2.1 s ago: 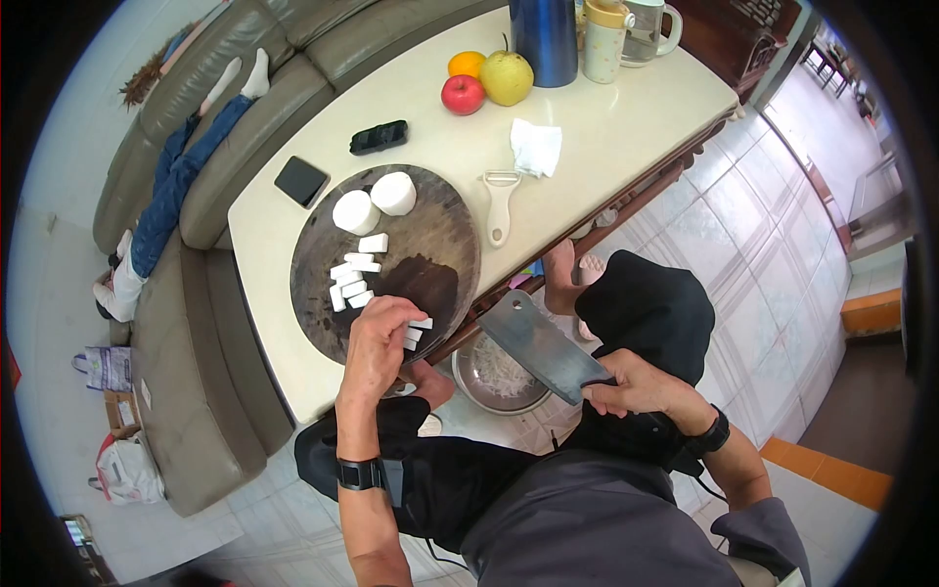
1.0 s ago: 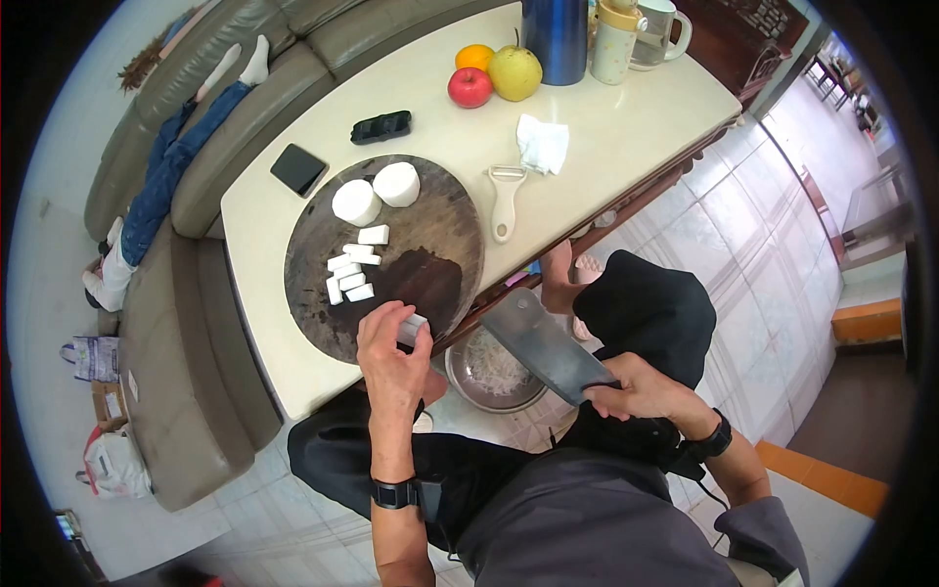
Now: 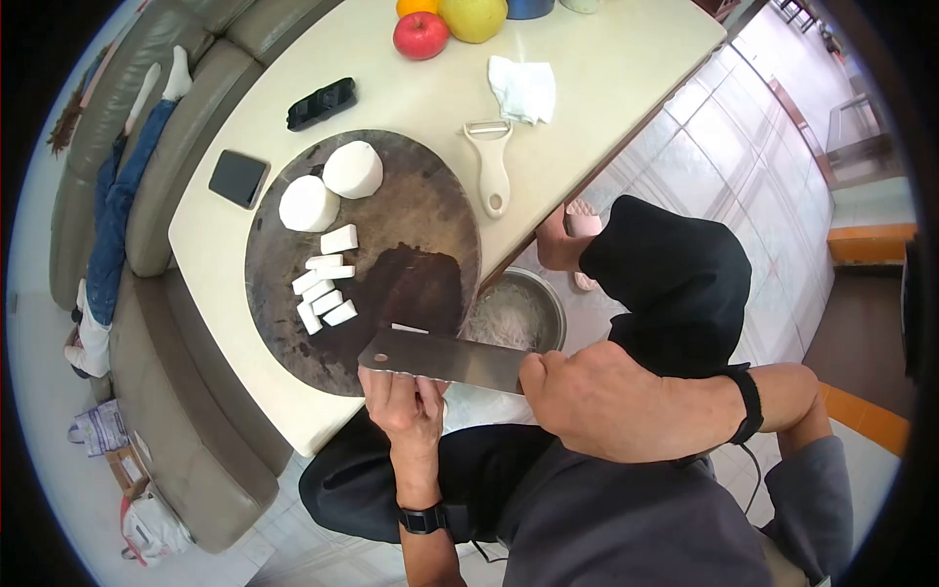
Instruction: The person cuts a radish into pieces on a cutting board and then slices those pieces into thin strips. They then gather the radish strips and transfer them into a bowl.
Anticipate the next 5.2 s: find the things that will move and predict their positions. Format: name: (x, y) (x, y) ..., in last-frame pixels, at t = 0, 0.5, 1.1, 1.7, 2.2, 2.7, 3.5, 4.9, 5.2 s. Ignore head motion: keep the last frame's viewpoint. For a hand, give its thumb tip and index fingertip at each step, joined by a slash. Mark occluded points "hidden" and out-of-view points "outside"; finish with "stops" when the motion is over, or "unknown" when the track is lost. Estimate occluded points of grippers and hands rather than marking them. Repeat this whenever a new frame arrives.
steel cleaver: (445, 360) (422, 354) (440, 361) (408, 348) (432, 362) (426, 358) (418, 350) (443, 363) (439, 364)
right hand: (564, 403)/(559, 384) (529, 405)/(523, 376) (556, 409)/(561, 397) (514, 397)/(510, 376) (544, 411)/(542, 391) (543, 406)/(536, 384) (535, 399)/(530, 377) (564, 400)/(555, 382) (563, 404)/(558, 385)

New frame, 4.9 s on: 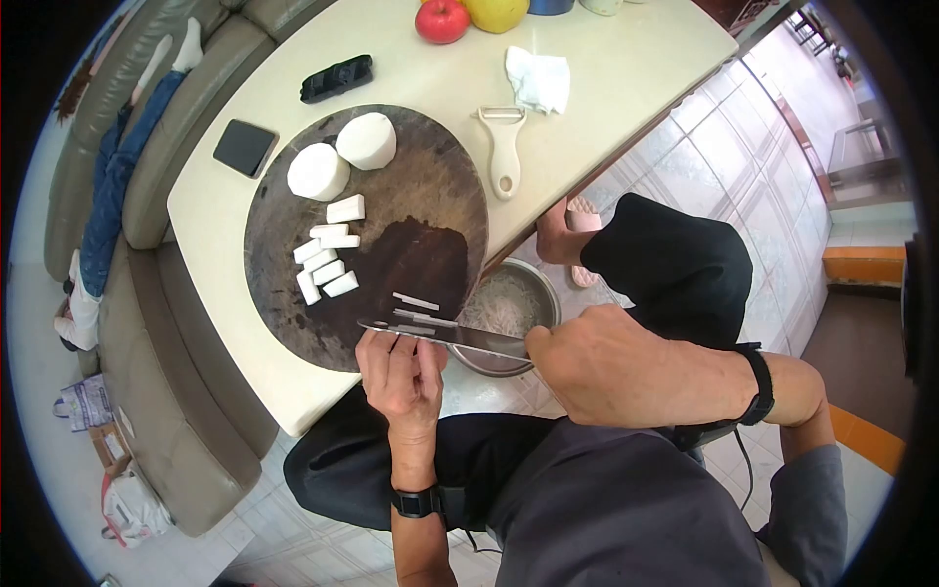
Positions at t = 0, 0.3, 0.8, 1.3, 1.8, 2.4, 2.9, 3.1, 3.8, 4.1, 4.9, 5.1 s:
steel cleaver: (448, 336) (443, 337) (420, 337) (425, 327) (406, 335) (429, 340) (394, 333) (413, 326) (384, 338) (415, 329) (395, 328) (406, 332)
right hand: (569, 380)/(561, 361) (568, 384)/(564, 364) (532, 386)/(524, 363) (546, 376)/(537, 353) (522, 384)/(518, 366) (544, 380)/(536, 360) (502, 373)/(491, 352) (525, 374)/(516, 364) (492, 380)/(482, 363) (528, 376)/(522, 367) (505, 374)/(497, 370) (523, 375)/(505, 371)

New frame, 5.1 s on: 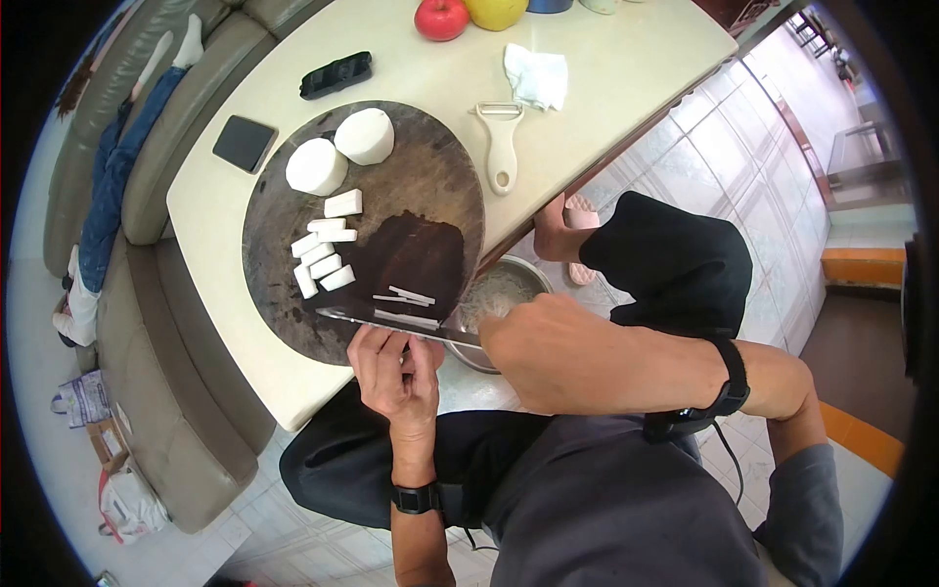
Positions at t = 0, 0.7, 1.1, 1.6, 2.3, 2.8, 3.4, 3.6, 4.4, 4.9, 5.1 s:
steel cleaver: (402, 326) (371, 317) (393, 310) (412, 344) (392, 347) (381, 337) (374, 346) (388, 348) (401, 350) (370, 340) (394, 312)
left hand: (412, 335)/(406, 330) (414, 336)/(407, 330) (411, 343)/(405, 335) (411, 350)/(404, 342) stops
right hand: (518, 369)/(500, 365) (485, 358)/(479, 347) (513, 352)/(511, 344) (529, 378)/(520, 367) (507, 379)/(498, 374) (494, 370)/(490, 365) (481, 379)/(472, 365) (503, 380)/(495, 373) (519, 380)/(511, 365) (480, 366)/(479, 357) (504, 352)/(503, 345)

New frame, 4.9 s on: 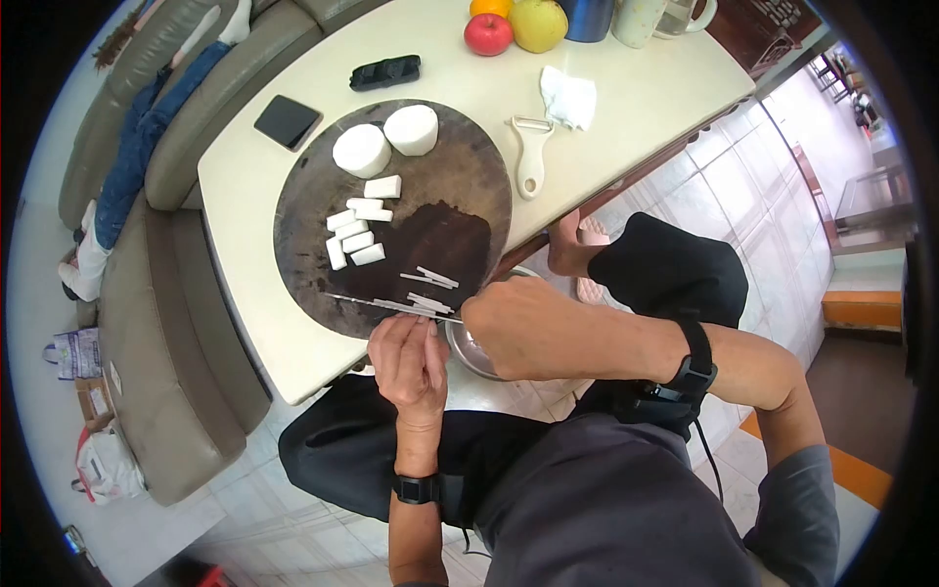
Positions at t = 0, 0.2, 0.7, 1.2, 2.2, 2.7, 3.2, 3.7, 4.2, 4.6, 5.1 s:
steel cleaver: (396, 308) (421, 287) (449, 286) (479, 270) (493, 273) (470, 361) (527, 367) (563, 309) (563, 289) (570, 287) (575, 283)
bunch of thin radish slices: (421, 304) (424, 298) (424, 301) (424, 301) (424, 301) (423, 372) (466, 367) hidden hidden hidden hidden
left hand: (428, 328)/(425, 322) (427, 326)/(425, 322) (433, 327)/(422, 316) (409, 327)/(379, 308) (395, 354)/(405, 334) (400, 356)/(400, 342) (447, 354)/(445, 341) (483, 320)/(493, 323) (489, 329)/(483, 317) (499, 324)/(495, 322) (503, 331)/(502, 323)
right hand: (496, 345)/(496, 336) (518, 336)/(518, 330) (531, 338)/(541, 337) (543, 336)/(558, 357) (556, 319)/(570, 339) (535, 393)/(566, 406) (588, 408)/(604, 422) (607, 365)/(608, 374) (600, 347)/(598, 352) stops

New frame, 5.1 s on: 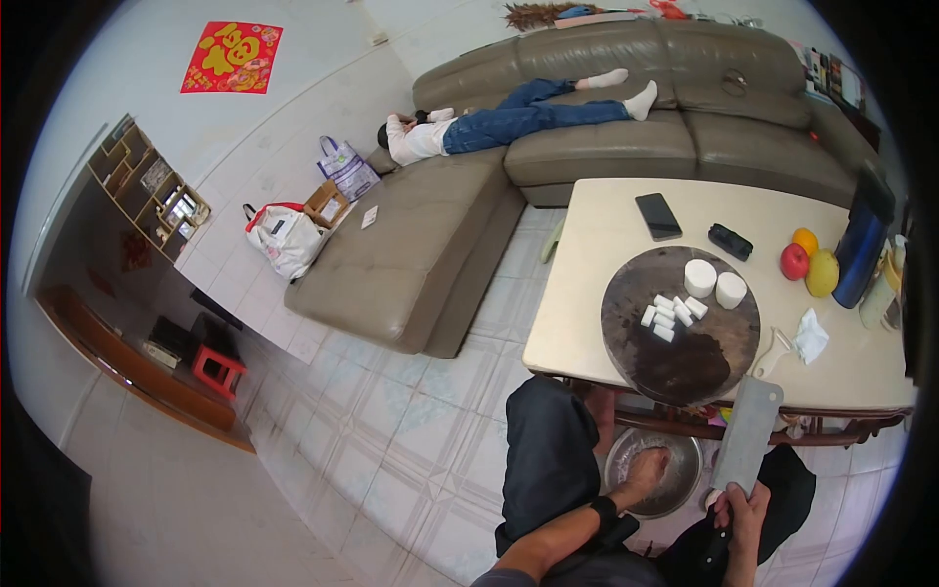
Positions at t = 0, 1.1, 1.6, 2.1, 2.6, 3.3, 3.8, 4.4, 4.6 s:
steel cleaver: (747, 434) (751, 431) (748, 430) (750, 401) (693, 374) (682, 369) (665, 350) (670, 368) (667, 364)
white radish block: (663, 333) (669, 335) (671, 351) (678, 372) (677, 373) (667, 386) stops
left hand: (662, 461)/(665, 456) (659, 341)/(668, 327) (662, 350)/(670, 340) (663, 394)/(681, 377) (665, 395)/(679, 379) (659, 405)/(667, 393) (664, 400)/(673, 388) (667, 412)/(671, 396) (667, 411)/(672, 392)
right hand: (732, 484)/(726, 492) (731, 481)/(725, 492) (731, 478)/(725, 488) (755, 456)/(758, 466) (741, 427)/(742, 412) (735, 410)/(740, 395) (713, 391)/(718, 384) (726, 406)/(732, 389) (723, 403)/(724, 385)

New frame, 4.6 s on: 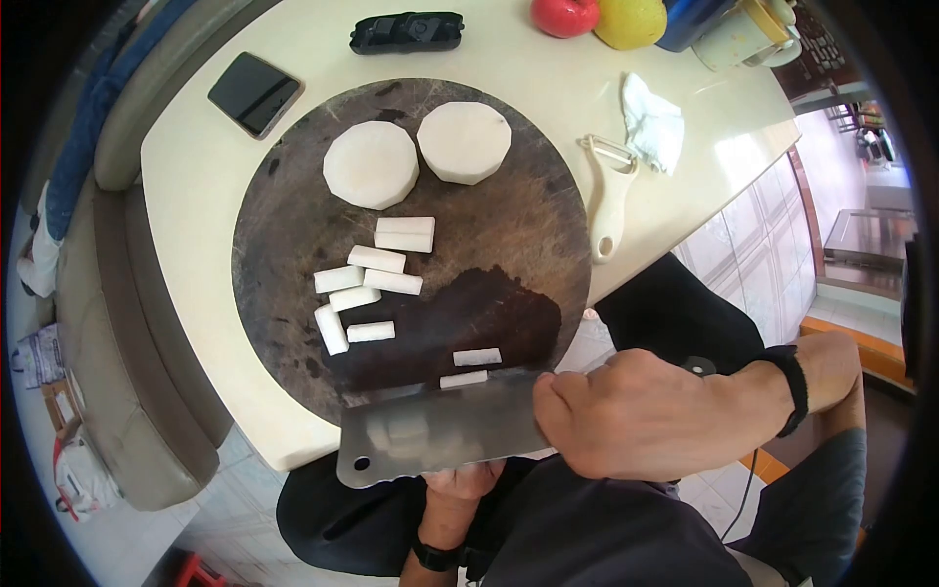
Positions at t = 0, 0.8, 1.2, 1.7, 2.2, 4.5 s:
steel cleaver: (442, 430) (451, 429) (421, 430) (450, 433) (423, 429) hidden
right hand: (596, 430)/(580, 399) (596, 433)/(592, 400) (567, 437)/(566, 417) (595, 434)/(591, 410) (569, 435)/(559, 411) unknown

